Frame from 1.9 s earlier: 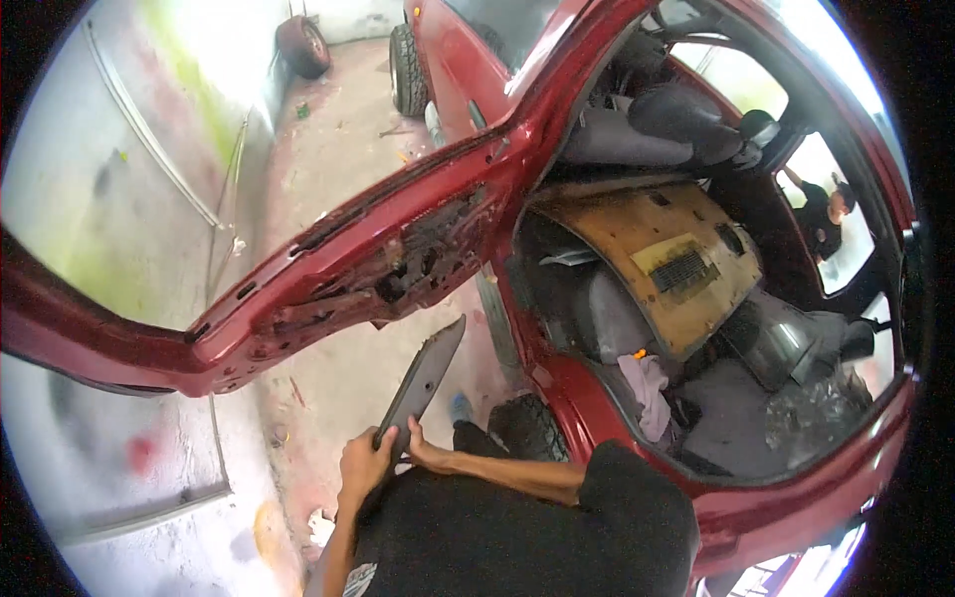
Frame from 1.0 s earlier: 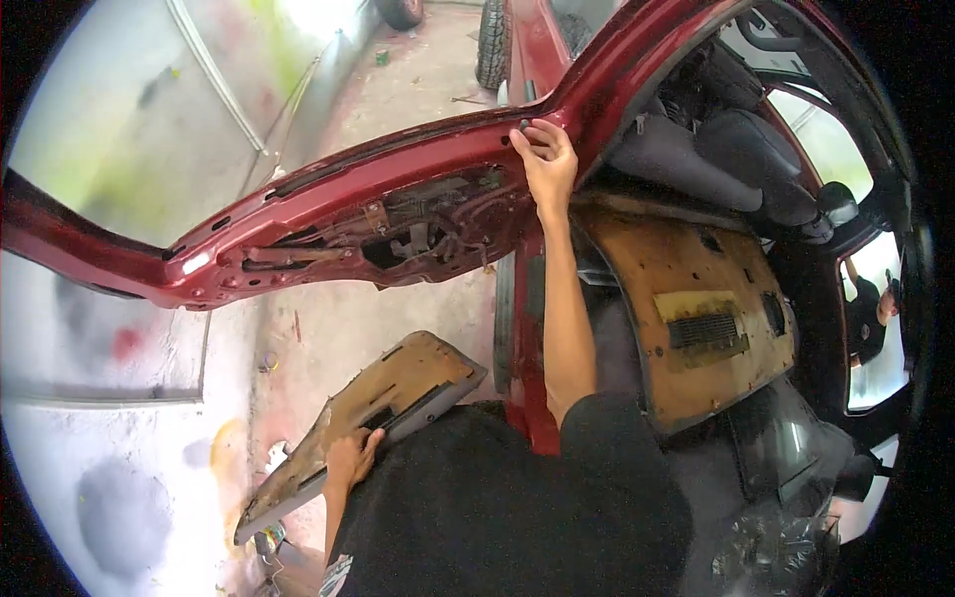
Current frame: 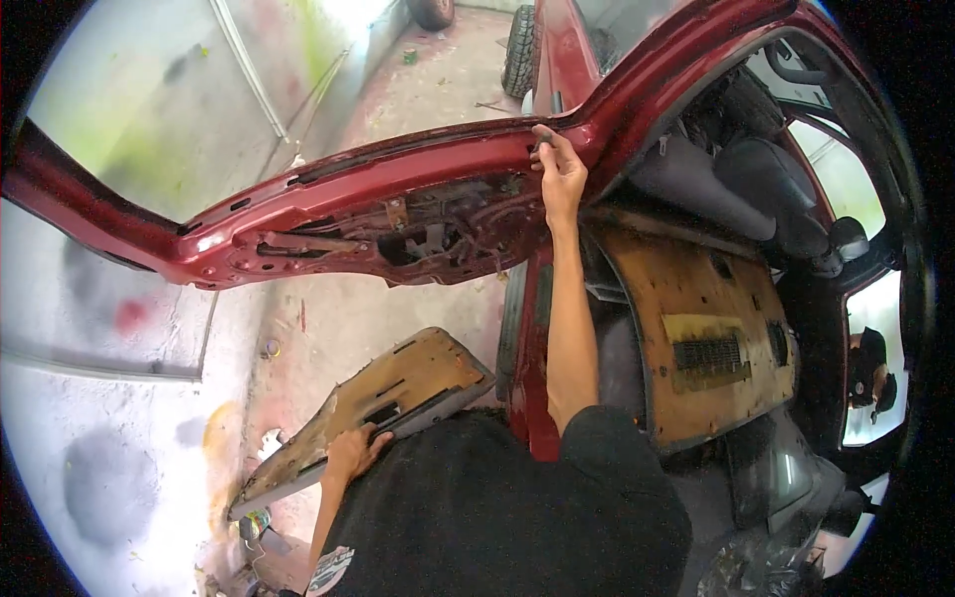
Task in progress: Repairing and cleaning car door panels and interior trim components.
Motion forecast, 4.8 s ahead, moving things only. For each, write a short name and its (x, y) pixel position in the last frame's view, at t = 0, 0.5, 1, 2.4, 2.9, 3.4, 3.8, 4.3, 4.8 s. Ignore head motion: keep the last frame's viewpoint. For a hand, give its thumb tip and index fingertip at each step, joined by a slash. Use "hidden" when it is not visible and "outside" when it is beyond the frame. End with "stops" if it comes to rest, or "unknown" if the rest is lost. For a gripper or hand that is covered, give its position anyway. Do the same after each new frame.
gray door trim panel with brown backing: (370, 410) (371, 411) (367, 413) (364, 407) (365, 407) (393, 398) (398, 390) (393, 394) (387, 397)
small dark door lock knob: (542, 139) (541, 136) (543, 134) (550, 138) (539, 139) (529, 128) (518, 126) (526, 124) (530, 124)
left hand: (389, 435)/(373, 435) (388, 437)/(372, 434) (387, 439)/(372, 433) (394, 430)/(378, 426) (393, 429)/(377, 427) (370, 419)/(358, 414) (370, 412)/(357, 408) (366, 420)/(354, 414) (366, 422)/(354, 415)
right hand: (535, 141)/(542, 127) (537, 136)/(546, 129) (539, 131)/(548, 120) (543, 129)/(543, 124) (544, 132)/(541, 129) (525, 124)/(524, 118) (517, 125)/(516, 122) (528, 123)/(531, 118) (526, 124)/(527, 115)

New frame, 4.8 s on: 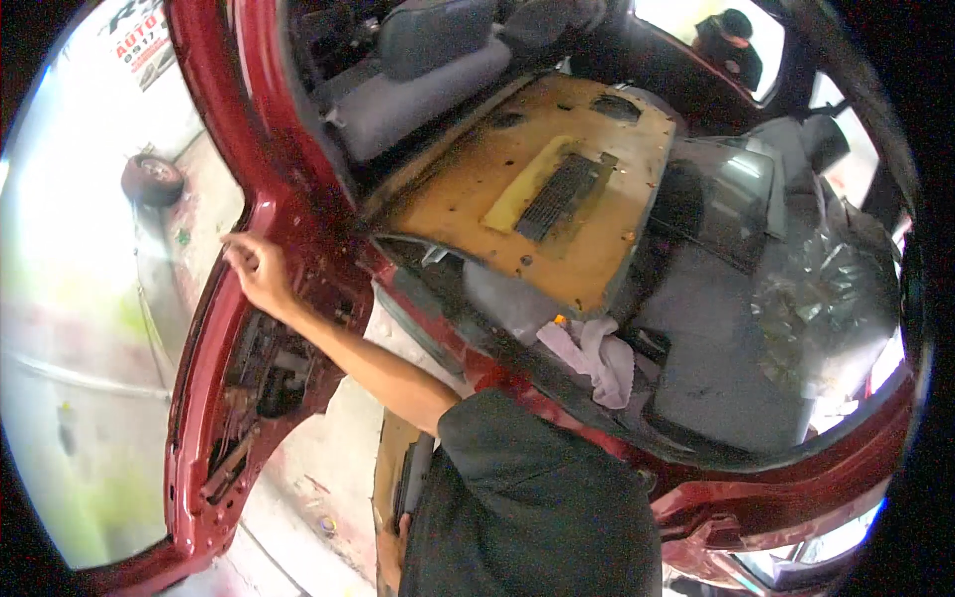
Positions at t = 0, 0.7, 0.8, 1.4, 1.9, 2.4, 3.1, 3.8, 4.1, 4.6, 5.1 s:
gray door trim panel with brown backing: (400, 485) (400, 477) (399, 479) (396, 490) (393, 492) (385, 501) (391, 498) (349, 528) (312, 550) (260, 563) (266, 529)
small dark door lock knob: (233, 245) (238, 234) (258, 242) (531, 291) hidden hidden hidden hidden hidden hidden hidden
left hand: (405, 516)/(398, 518) (398, 513)/(395, 517) (399, 515)/(395, 519) (404, 520)/(396, 522) (409, 522)/(400, 525) (411, 522)/(402, 524) (404, 526)/(396, 528) (335, 533)/(347, 545) (296, 566)/(307, 583) (243, 588)/(252, 583) (282, 557)/(258, 535)
right hand: (230, 249)/(224, 242) (237, 239)/(233, 230) (260, 248)/(255, 242) (521, 288)/(530, 292) (531, 280)/(552, 292) (536, 284)/(565, 275) (535, 285)/(563, 285) (358, 433)/(352, 406) (314, 466)/(335, 438) (233, 485)/(275, 478) (236, 417)/(279, 441)

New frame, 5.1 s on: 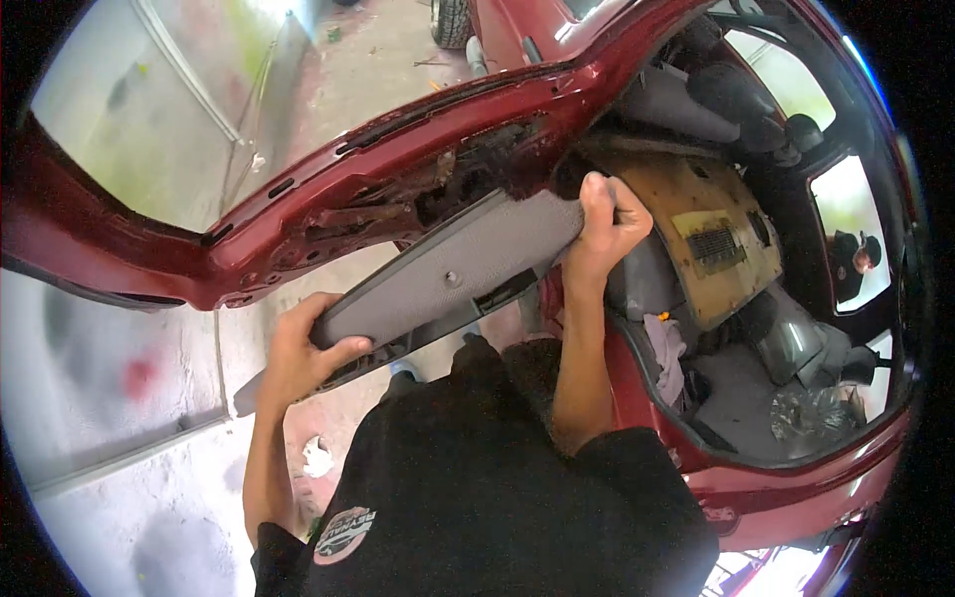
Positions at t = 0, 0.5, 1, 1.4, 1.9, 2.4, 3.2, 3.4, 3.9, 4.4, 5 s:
gray door trim panel with brown backing: (425, 296) (450, 265) (453, 272) (457, 266) (466, 261) (492, 208) (518, 182) (513, 185) (507, 194) (489, 199) (473, 214)
left hand: (370, 345)/(344, 304) (392, 256)/(370, 286) (421, 259)/(396, 293) (430, 246)/(405, 276) (439, 235)/(412, 267) (456, 166)/(425, 189) (515, 166)/(465, 168) (517, 166)/(471, 172) (523, 177)/(479, 185) (522, 187)/(474, 184) (518, 192)/(471, 183)
right hand: (582, 172)/(594, 220) (595, 166)/(589, 192) (579, 196)/(576, 218) (593, 203)/(584, 220) (600, 188)/(587, 202) (617, 132)/(611, 153) (630, 105)/(621, 127) (622, 100)/(612, 115) (610, 113)/(597, 126) (529, 211)/(535, 206) (498, 232)/(504, 221)

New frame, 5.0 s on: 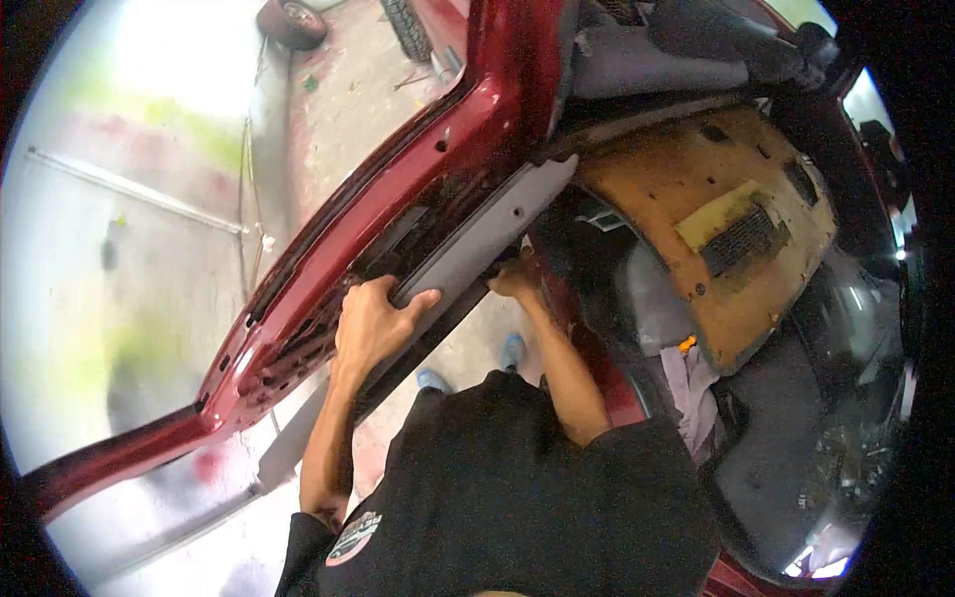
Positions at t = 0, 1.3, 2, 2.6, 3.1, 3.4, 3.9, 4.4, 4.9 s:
gray door trim panel with brown backing: (433, 291) (407, 267) (383, 292) (422, 271) (421, 264) (414, 266) (415, 288) (425, 285) (443, 300)
left hand: (434, 293)/(393, 288) (416, 251)/(368, 246) (399, 262)/(358, 252) (390, 270)/(353, 274) (387, 278)/(346, 274) (392, 289)/(352, 289) (392, 317)/(359, 321) (398, 309)/(365, 307) (417, 322)/(384, 318)
right hand: (485, 281)/(493, 264) (482, 252)/(499, 250) (489, 254)/(489, 246) (489, 271)/(484, 259) (463, 265)/(479, 256) (466, 264)/(481, 249) (465, 285)/(475, 265) (472, 282)/(477, 262) (476, 276)/(492, 249)

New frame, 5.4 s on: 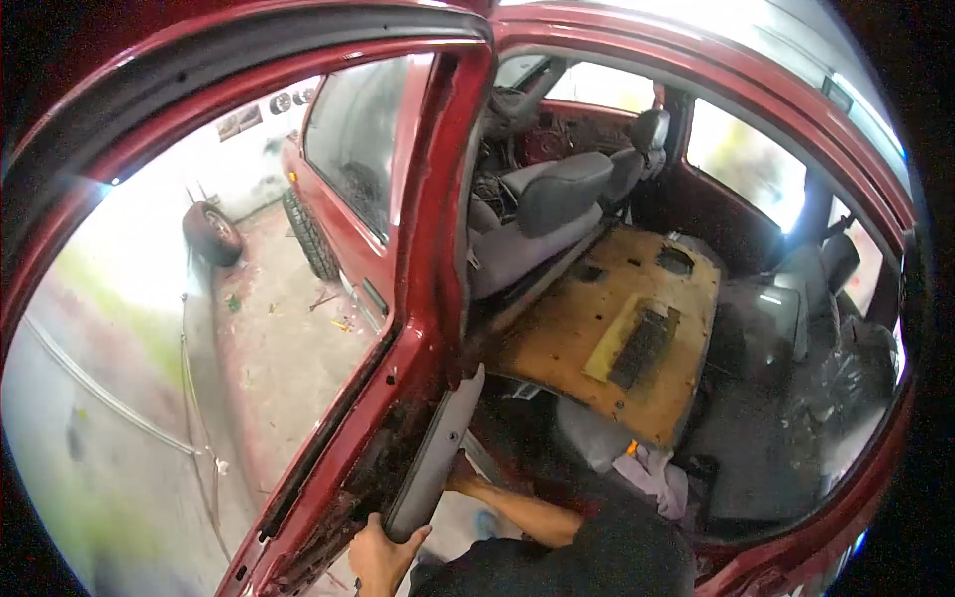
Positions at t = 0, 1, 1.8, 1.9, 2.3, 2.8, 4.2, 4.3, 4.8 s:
gray door trim panel with brown backing: (418, 493) (395, 482) (398, 485) (400, 481) (415, 460) (416, 448) (380, 496) (378, 495) (356, 513)
left hand: (426, 531)/(378, 526) (398, 509)/(357, 503) (399, 514)/(363, 504) (399, 516)/(362, 504) (396, 514)/(364, 506) (403, 509)/(367, 502) (393, 493)/(363, 486) (390, 494)/(361, 484) (365, 503)/(336, 491)
right hand: (459, 445)/(438, 438) (435, 466)/(443, 467) (521, 166)/(506, 166) (511, 136)/(496, 141) (469, 95)/(448, 102) (440, 102)/(421, 111) (405, 494)/(379, 457) (404, 496)/(373, 458) (385, 501)/(355, 465)

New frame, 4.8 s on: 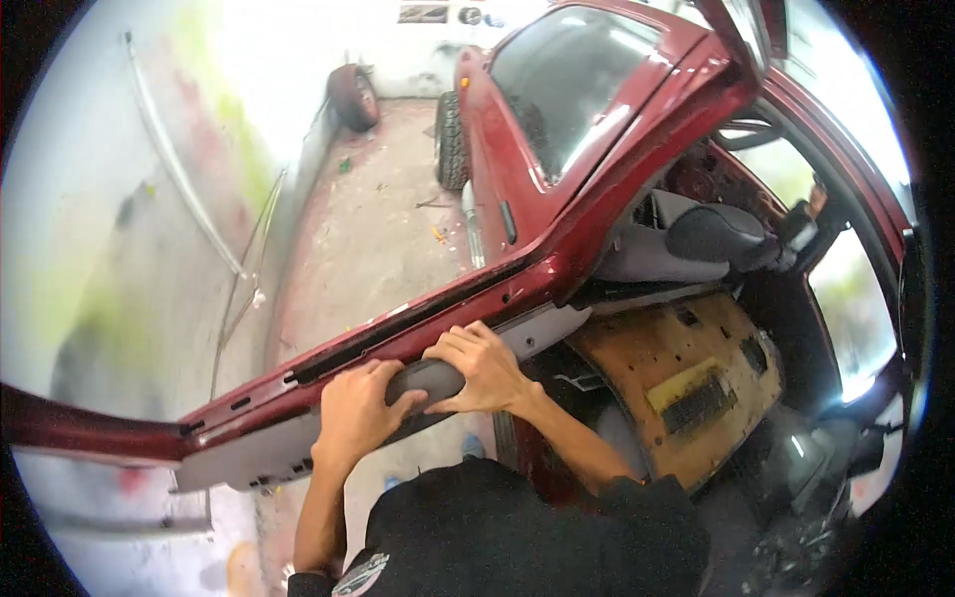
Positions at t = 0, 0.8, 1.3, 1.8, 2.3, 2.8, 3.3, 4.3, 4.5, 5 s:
gray door trim panel with brown backing: (403, 403) (382, 397) (386, 383) (388, 375) (382, 377) (385, 381) (386, 380) (424, 367) (419, 370) (412, 367)
left hand: (421, 398)/(398, 372) (176, 481)/(153, 484) (153, 476)/(137, 476) (137, 474)/(119, 474) (131, 459)/(114, 464) (155, 464)/(136, 470) (139, 471)/(146, 471) (148, 469)/(152, 467) (142, 473)/(144, 472) (136, 470)/(137, 467)
right hand: (434, 406)/(431, 356) (438, 386)/(426, 329) (442, 378)/(429, 318) (448, 371)/(435, 310) (434, 370)/(412, 307) (432, 371)/(413, 311) (433, 375)/(416, 315) (543, 283)/(572, 267) (572, 272)/(565, 269) (567, 269)/(562, 268)

